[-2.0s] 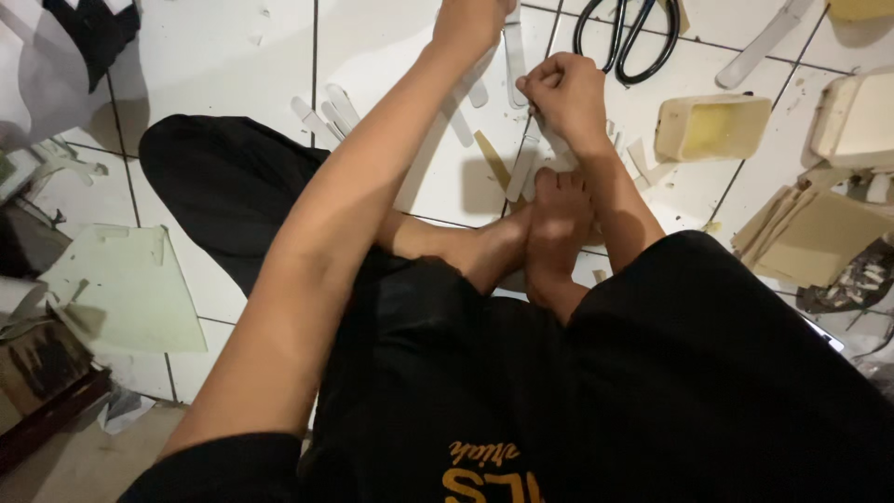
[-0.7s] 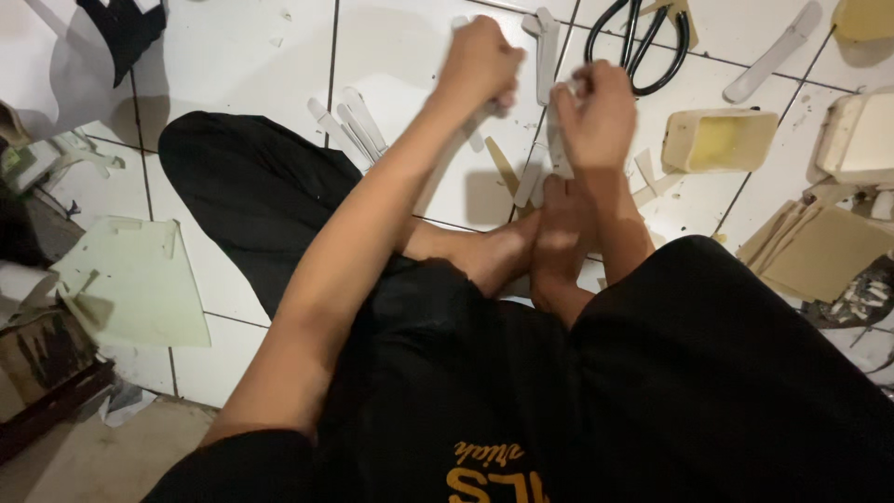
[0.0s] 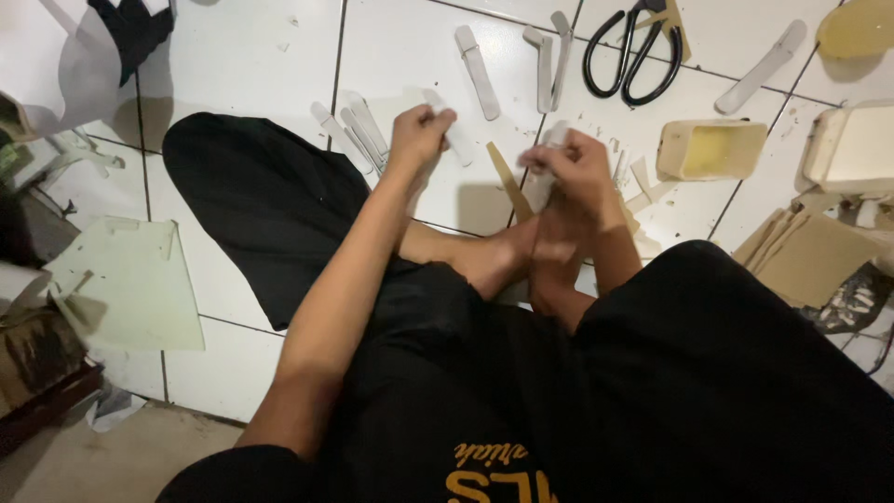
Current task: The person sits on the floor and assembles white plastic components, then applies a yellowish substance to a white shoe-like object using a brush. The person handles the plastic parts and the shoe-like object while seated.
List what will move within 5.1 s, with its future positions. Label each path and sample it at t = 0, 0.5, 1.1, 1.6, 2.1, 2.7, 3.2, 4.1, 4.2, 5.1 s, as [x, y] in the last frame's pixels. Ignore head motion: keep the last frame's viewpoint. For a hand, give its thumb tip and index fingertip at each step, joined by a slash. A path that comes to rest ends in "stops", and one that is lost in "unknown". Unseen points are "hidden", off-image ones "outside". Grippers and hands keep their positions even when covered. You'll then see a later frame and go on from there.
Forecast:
white rounded strip: [450, 129] [499, 164] [504, 169] [504, 143] [517, 130] [481, 214] [483, 205] [441, 107] [438, 105] [422, 93]
white rounded strip: [545, 161] [516, 176] [538, 178] [519, 150] [531, 121] [492, 212] [487, 207] [445, 110] [442, 108] [428, 97]
left hand: [457, 117]/[452, 131] [497, 154]/[501, 160] [497, 148]/[507, 156] [496, 125]/[503, 137] [496, 102]/[508, 116] [475, 197]/[477, 199] [474, 185]/[480, 192] [427, 87]/[439, 79] [421, 88]/[427, 79] [431, 94]/[433, 101]
right hand: [529, 155]/[536, 161] [504, 169]/[509, 133] [526, 154]/[541, 132] [517, 127]/[528, 116] [525, 92]/[533, 81] [482, 199]/[482, 181] [483, 183]/[485, 171] [469, 144]/[466, 129] [467, 143]/[464, 128] [440, 149]/[448, 119]

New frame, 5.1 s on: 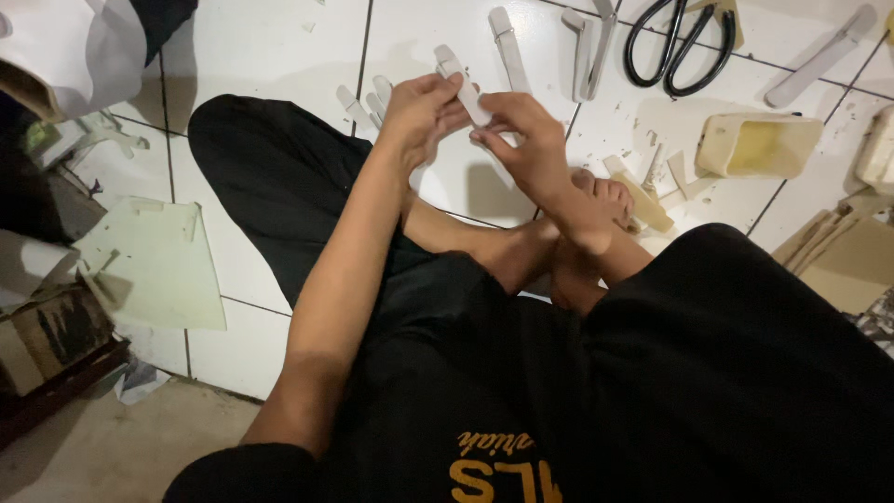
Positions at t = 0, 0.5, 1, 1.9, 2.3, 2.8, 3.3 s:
white rounded strip: [462, 87] [450, 81] [466, 85] [459, 87] [456, 49] [435, 53] [435, 53]
white rounded strip: [464, 88] [455, 73] [479, 73] [460, 87] [458, 51] [436, 53] [436, 53]
pair of white strips: [508, 50] [508, 50] [508, 50] [508, 50] [506, 45] [525, 70] [515, 78]
left hand: [466, 84]/[466, 90] [467, 84]/[466, 82] [471, 90]/[455, 66] [469, 82]/[470, 93] [466, 59]/[450, 18] [462, 56]/[434, 62] [510, 70]/[510, 72]
right hand: [473, 143]/[484, 112] [482, 128]/[497, 107] [494, 118]/[508, 96] [481, 135]/[494, 125] [510, 86]/[523, 76] [530, 78]/[532, 74] [530, 81]/[523, 83]

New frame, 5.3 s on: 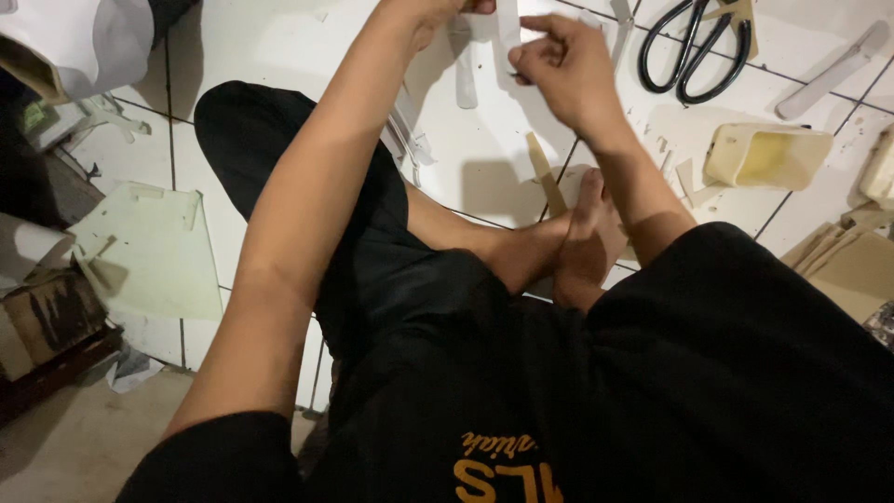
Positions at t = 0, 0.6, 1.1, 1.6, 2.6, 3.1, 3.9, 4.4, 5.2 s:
white rounded strip: [464, 67] [464, 67] [464, 67] [464, 67] [461, 53] [478, 47] [514, 45] stops
white rounded strip: [465, 67] [465, 67] [465, 67] [465, 67] [463, 53] [479, 48] [515, 45] stops
pair of white strips: [508, 35] [505, 46] [510, 53] [494, 55] [493, 54] [494, 52] [540, 47] stops
white rounded strip: [592, 21] [592, 21] [592, 21] [592, 21] [592, 21] [592, 21] [650, 31] [794, 73] [755, 75]
white rounded strip: [622, 31] [622, 31] [622, 31] [622, 31] [622, 31] [622, 31] [635, 64] [758, 90] [774, 103]
right hand: [514, 58]/[520, 35] [518, 86]/[521, 79] [526, 89]/[528, 92] [501, 109]/[513, 96] [501, 86]/[509, 66] [503, 78]/[498, 54] [611, 79]/[623, 65] [710, 109]/[721, 96] [729, 116]/[736, 118]

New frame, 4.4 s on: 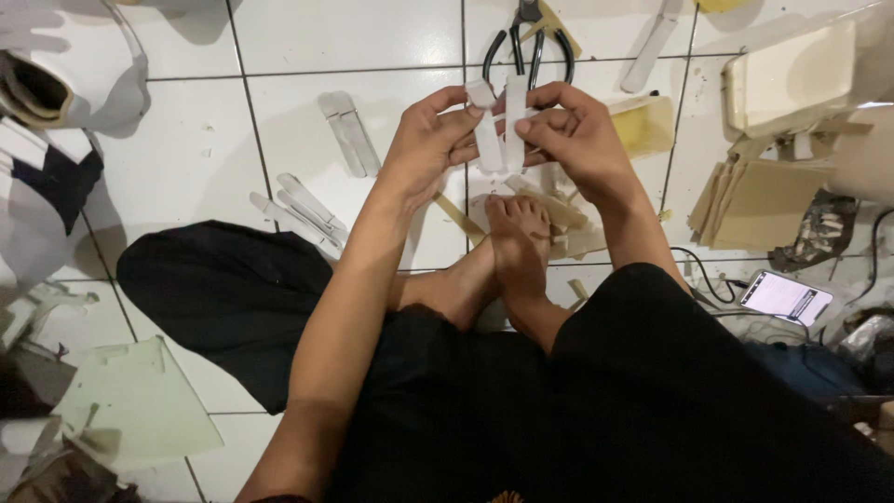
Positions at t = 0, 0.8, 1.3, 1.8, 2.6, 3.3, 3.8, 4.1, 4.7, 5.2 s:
white rounded strip: [485, 129] [468, 133] [472, 108] [474, 128] [475, 114] [474, 131] [479, 135] [488, 138] [493, 136] [480, 128]
white rounded strip: [515, 123] [535, 127] [500, 131] [497, 134] [509, 108] [494, 111] [495, 137] [498, 124] [499, 114] [507, 132]
left hand: [485, 116]/[484, 109] [461, 114]/[476, 112] [468, 111]/[492, 100] [455, 93]/[481, 94] [458, 85]/[463, 85] [464, 108]/[476, 103] [469, 108]/[488, 97] [478, 114]/[481, 111] [482, 111]/[475, 109] [470, 99]/[456, 120]
right hand: [519, 133]/[527, 118] [541, 131]/[546, 130] [505, 134]/[510, 140] [503, 126]/[513, 150] [525, 109]/[530, 122] [505, 129]/[522, 128] [492, 150]/[509, 149] [494, 137]/[520, 144] [490, 106]/[526, 95] [503, 113]/[525, 104]

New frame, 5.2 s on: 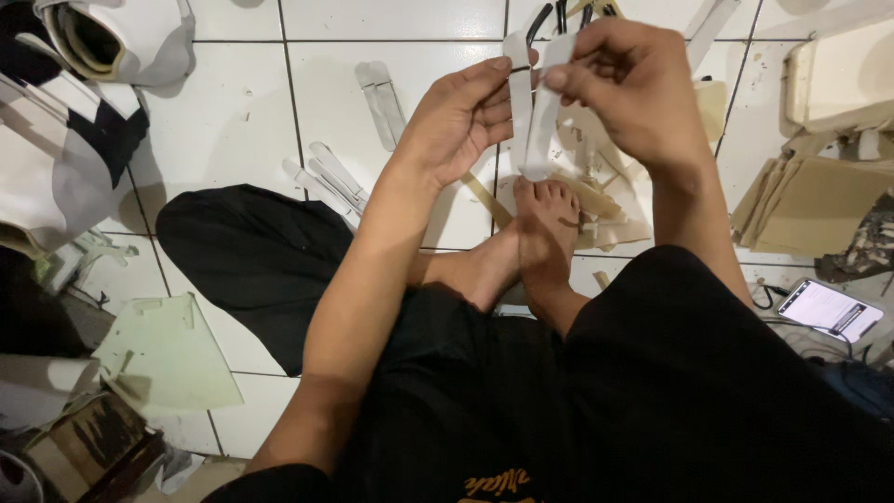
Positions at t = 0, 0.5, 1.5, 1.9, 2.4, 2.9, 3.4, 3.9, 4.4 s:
white rounded strip: [520, 101] [525, 100] [480, 15] [467, 18] [459, 45] stops
white rounded strip: [548, 106] [528, 97] [482, 15] [469, 18] [460, 45] stops
pair of white strips: [710, 28] [710, 28] [677, 35] [577, 58] [515, 112] [525, 108] [537, 103] [528, 103] [521, 115]
left hand: [513, 69]/[496, 91] [533, 90]/[540, 66] [481, 14]/[480, 8] [466, 26]/[466, 13] [525, 91]/[521, 93] [530, 121]/[531, 120] [537, 94]/[541, 101] [522, 97]/[528, 103] [519, 107]/[526, 118]
right hand: [546, 85]/[571, 75] [530, 63]/[548, 60] [685, 10]/outside [579, 59]/[598, 47] [509, 121]/[532, 108] [523, 131]/[532, 109] [552, 107]/[552, 97] [530, 110]/[539, 94] [524, 124]/[529, 111]

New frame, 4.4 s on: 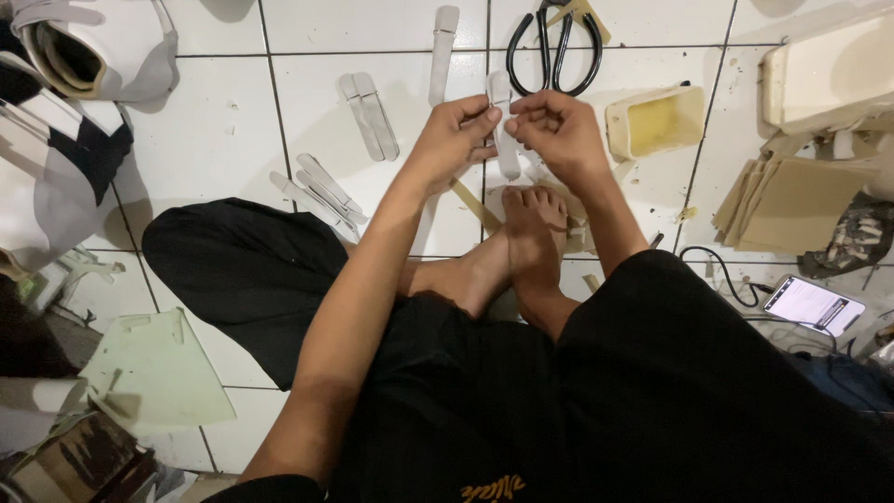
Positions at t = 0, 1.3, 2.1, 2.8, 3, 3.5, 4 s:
pair of white strips: [503, 124] [464, 140] [483, 156] [588, 240] [579, 229] [552, 191] [566, 193]
small white glue brush: hidden hidden [597, 176] [624, 231] [840, 195] [661, 115] [697, 157]
clump of tan scraps: [577, 212] [554, 216] [566, 197] [604, 204] [589, 211] [613, 223] [613, 223]
left hand: [502, 116]/[510, 126] [463, 120]/[480, 125] [490, 144]/[499, 145] [583, 249]/[564, 243] [583, 247]/[580, 241] [562, 171]/[543, 188] [586, 177]/[579, 167]
right hand: [508, 132]/[512, 120] [568, 229]/[566, 220] [590, 192]/[605, 174] [621, 241]/[616, 230] [822, 194]/[844, 182] [657, 125]/[659, 119] [686, 161]/[696, 150]

